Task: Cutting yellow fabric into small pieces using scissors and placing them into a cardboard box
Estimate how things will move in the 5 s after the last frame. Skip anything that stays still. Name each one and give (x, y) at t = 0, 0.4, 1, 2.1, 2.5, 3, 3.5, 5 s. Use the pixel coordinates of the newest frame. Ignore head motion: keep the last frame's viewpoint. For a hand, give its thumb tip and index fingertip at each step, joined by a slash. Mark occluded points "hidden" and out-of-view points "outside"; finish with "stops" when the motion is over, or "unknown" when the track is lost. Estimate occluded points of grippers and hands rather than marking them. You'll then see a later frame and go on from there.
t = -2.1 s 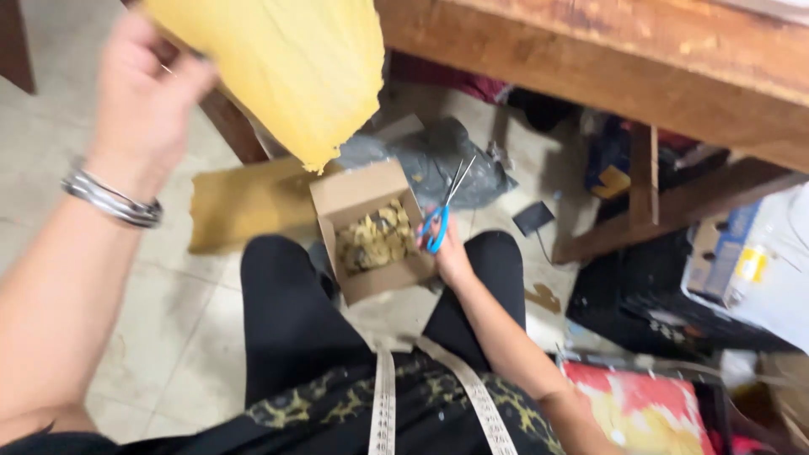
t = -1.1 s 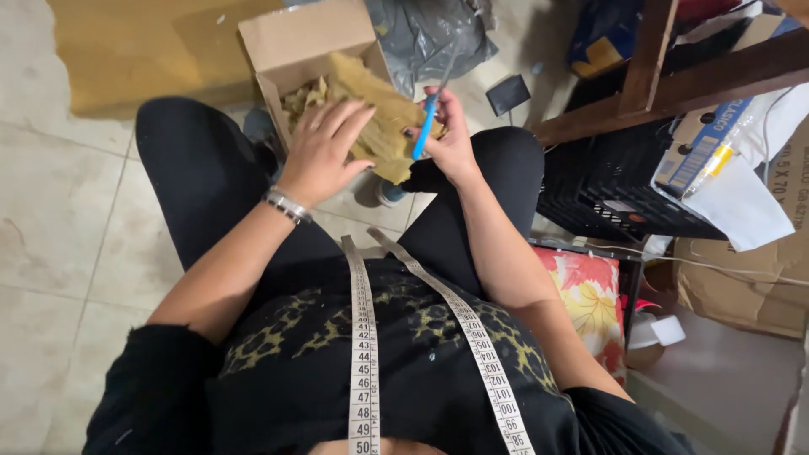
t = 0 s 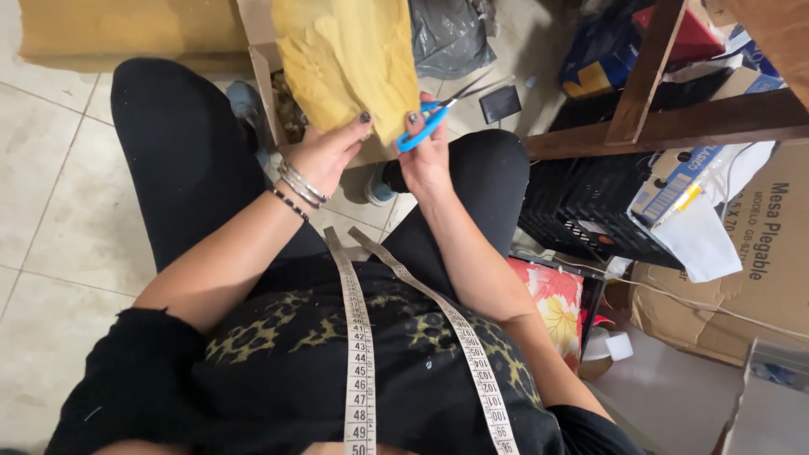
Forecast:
yellow fabric piece: (344, 61) (328, 59) (238, 37) (260, 36) (269, 28) (257, 23) (274, 30) outside
blue-handled scissors: (436, 111) (417, 113) (362, 154) (357, 149) (354, 147) (352, 148) (357, 143) (370, 147)
left hand: (383, 116)/(361, 96) (389, 135)/(376, 104) (317, 76)/(305, 62) (328, 87)/(311, 73) (333, 93)/(323, 87) (328, 86)/(317, 82) (338, 90)/(324, 87) (312, 38)/(355, 40)
right hand: (414, 116)/(425, 97) (385, 125)/(408, 98) (356, 184)/(362, 152) (353, 176)/(358, 151) (348, 177)/(353, 153) (352, 176)/(356, 149) (349, 174)/(358, 146) (373, 176)/(364, 126)

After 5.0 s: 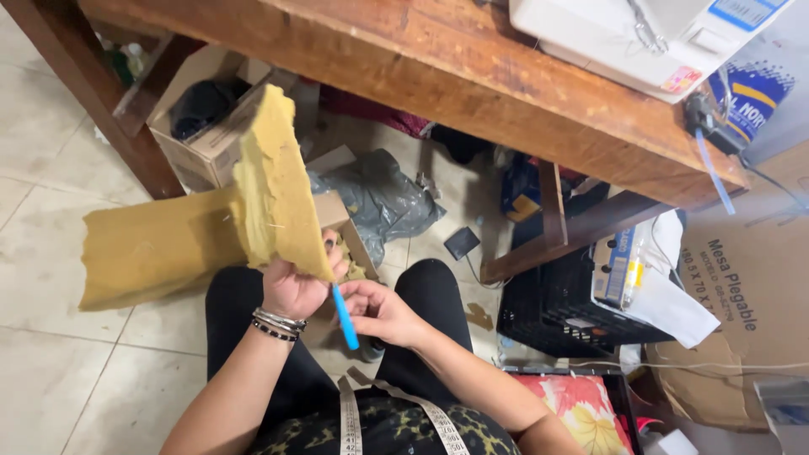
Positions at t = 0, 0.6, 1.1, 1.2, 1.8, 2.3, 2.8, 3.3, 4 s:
yellow fabric piece: (278, 183) (309, 11) (426, 9) (428, 13) (435, 54) (422, 59) (424, 58) (429, 53) (408, 47)
blue-handled scissors: (340, 303) outside outside outside outside outside outside hidden hidden
metal knife: hidden outside outside outside (537, 29) (483, 13) outside (475, 14) (471, 27)
left hand: (287, 246)/(316, 239) (372, 65)/(385, 83) (478, 31)/(469, 85) (478, 42)/(465, 109) (467, 1)/outside (445, 14)/(432, 14) (444, 25)/(433, 30) (443, 27)/(441, 17) (433, 36)/(431, 19)
right hand: (347, 324)/(335, 290) outside outside outside (538, 66)/(546, 44) (489, 42)/(495, 30) (467, 20)/(470, 27) (497, 39)/(481, 39) (488, 44)/(474, 49)

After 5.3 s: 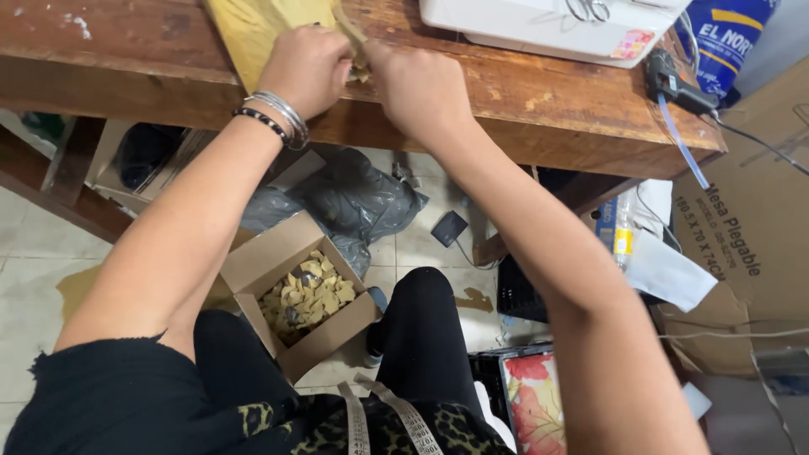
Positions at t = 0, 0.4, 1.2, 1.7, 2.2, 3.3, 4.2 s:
yellow fabric piece: (272, 28) (270, 45) (258, 54) (250, 59) (257, 36) (319, 260) (333, 317)
metal knife: (359, 38) (360, 52) (380, 85) (382, 87) (408, 108) (557, 136) (557, 136)
narrow yellow fabric strip: hidden hidden hidden hidden (375, 51) (373, 228) (449, 223)
right hand: (386, 74)/(376, 51) (391, 85)/(381, 68) (413, 133)/(390, 94) (418, 128)/(396, 91) (453, 142)/(435, 121) (349, 258)/(338, 223) (477, 196)/(473, 201)

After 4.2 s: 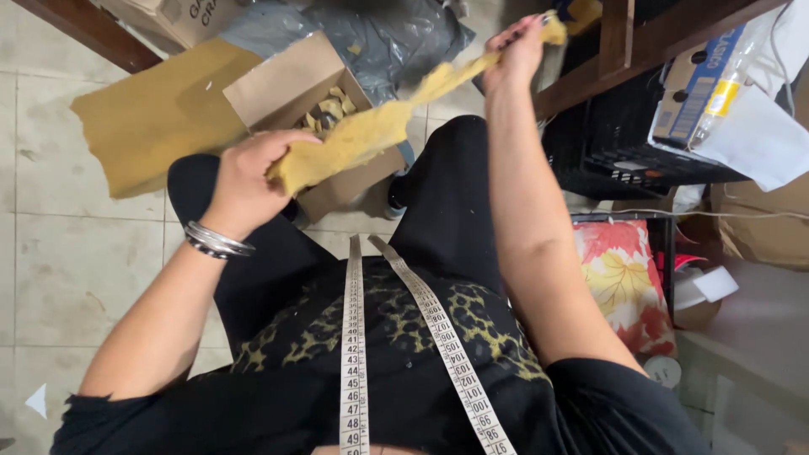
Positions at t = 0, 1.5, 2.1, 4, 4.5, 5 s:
yellow fabric piece: (341, 145) (300, 144) (306, 148) (188, 108) (250, 113) (311, 167)
narrow yellow fabric strip: (493, 57) hidden hidden (447, 223) stops
left hand: (284, 164)/(314, 145) (279, 141)/(244, 125) (280, 135)/(256, 129) (181, 121)/(140, 125) (224, 124)/(194, 114) (279, 164)/(263, 135)
right hand: (537, 16)/(530, 23) (471, 205)/(492, 171) outside unknown

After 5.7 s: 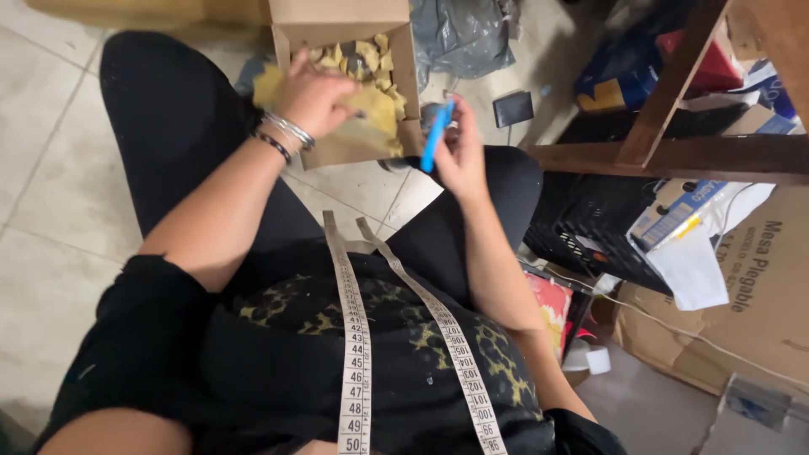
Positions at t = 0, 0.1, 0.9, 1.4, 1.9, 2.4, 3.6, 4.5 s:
yellow fabric piece: (348, 107) (343, 109) (326, 118) (317, 121) (310, 126) (313, 133) (349, 111) (383, 120)
blue-handled scissors: (440, 126) (442, 149) (386, 148) (373, 146) (381, 155) (372, 158) (428, 111) (435, 100)
left hand: (362, 117)/(358, 104) (354, 109)/(350, 101) (343, 101)/(351, 106) (335, 105)/(347, 107) (324, 115)/(337, 105) (335, 124)/(323, 79) (344, 75)/(334, 46) (389, 132)/(374, 63)
right hand: (428, 140)/(444, 101) (434, 159)/(443, 125) (389, 170)/(390, 151) (376, 164)/(371, 157) (390, 176)/(387, 151) (377, 175)/(377, 172) (402, 128)/(414, 104) (406, 108)/(418, 84)

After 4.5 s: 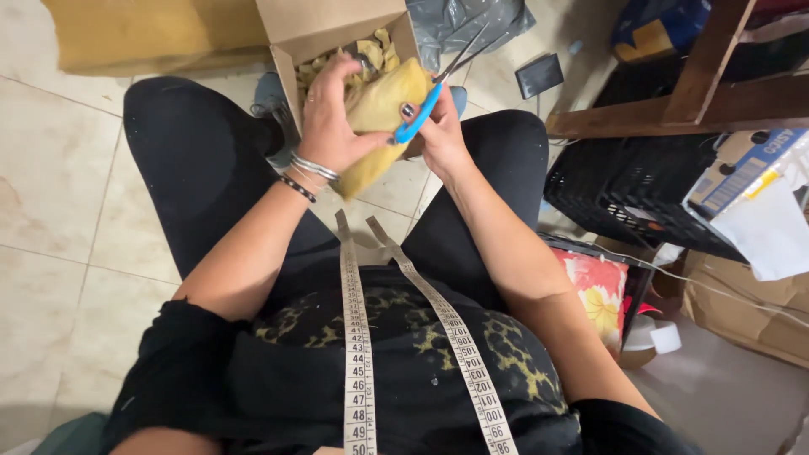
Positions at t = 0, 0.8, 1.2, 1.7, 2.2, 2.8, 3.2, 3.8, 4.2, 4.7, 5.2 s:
yellow fabric piece: (383, 124) (336, 133) (325, 151) (324, 155) (318, 153) (328, 157) (334, 166) (338, 129) (329, 151) (325, 158) (326, 159)
blue-handled scissors: (434, 94) (424, 105) (400, 154) (385, 146) (382, 143) (385, 144) (385, 149) (403, 150) (378, 140) stops
left hand: (390, 136)/(363, 69) (355, 112)/(353, 98) (355, 121)/(332, 128) (357, 125)/(334, 133) (346, 117)/(331, 125) (343, 110)/(347, 106) (360, 120)/(359, 99) (349, 85)/(338, 65) (351, 106)/(336, 113) (354, 114)/(330, 122) (350, 112)/(330, 121)
right hand: (405, 107)/(415, 79) (412, 128)/(414, 91) (404, 180)/(397, 151) (388, 172)/(384, 151) (385, 164)/(381, 158) (387, 172)/(382, 146) (386, 171)/(378, 156) (397, 165)/(391, 141) (379, 164)/(381, 139) (374, 167)/(378, 159) (380, 166)/(375, 161)

